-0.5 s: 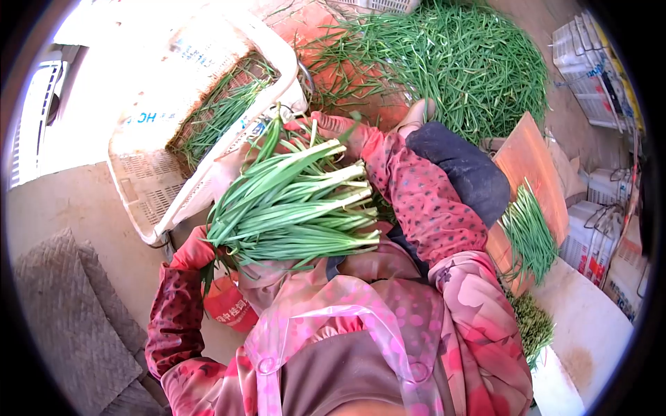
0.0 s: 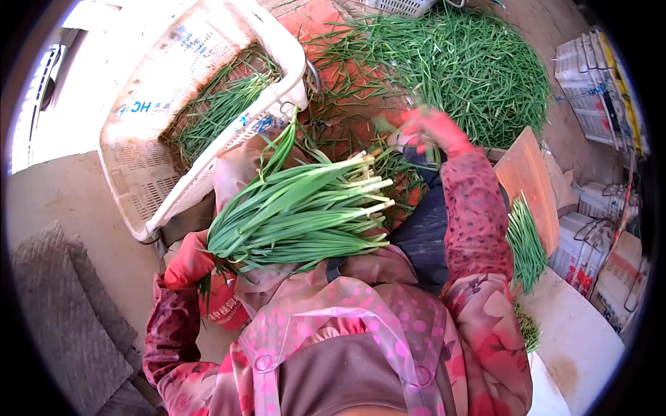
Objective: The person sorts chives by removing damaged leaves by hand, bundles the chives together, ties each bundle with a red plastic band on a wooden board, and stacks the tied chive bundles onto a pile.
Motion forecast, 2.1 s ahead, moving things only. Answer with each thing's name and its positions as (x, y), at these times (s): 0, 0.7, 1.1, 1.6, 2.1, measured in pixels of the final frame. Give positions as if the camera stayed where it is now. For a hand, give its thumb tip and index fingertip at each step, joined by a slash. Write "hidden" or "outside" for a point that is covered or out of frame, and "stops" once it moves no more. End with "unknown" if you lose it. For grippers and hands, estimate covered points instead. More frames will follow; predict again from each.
bunch of green chives: (296, 213) (299, 217) (292, 218) (284, 196) (274, 151)
left hand: (232, 253)/(236, 242) (232, 250)/(237, 240) (231, 260)/(234, 240) (194, 223)/(198, 210) (133, 207)/(150, 175)
right hand: (418, 104)/(407, 108) (361, 119)/(350, 130) (391, 129)/(387, 136) (418, 131)/(410, 139) (364, 167)/(353, 168)

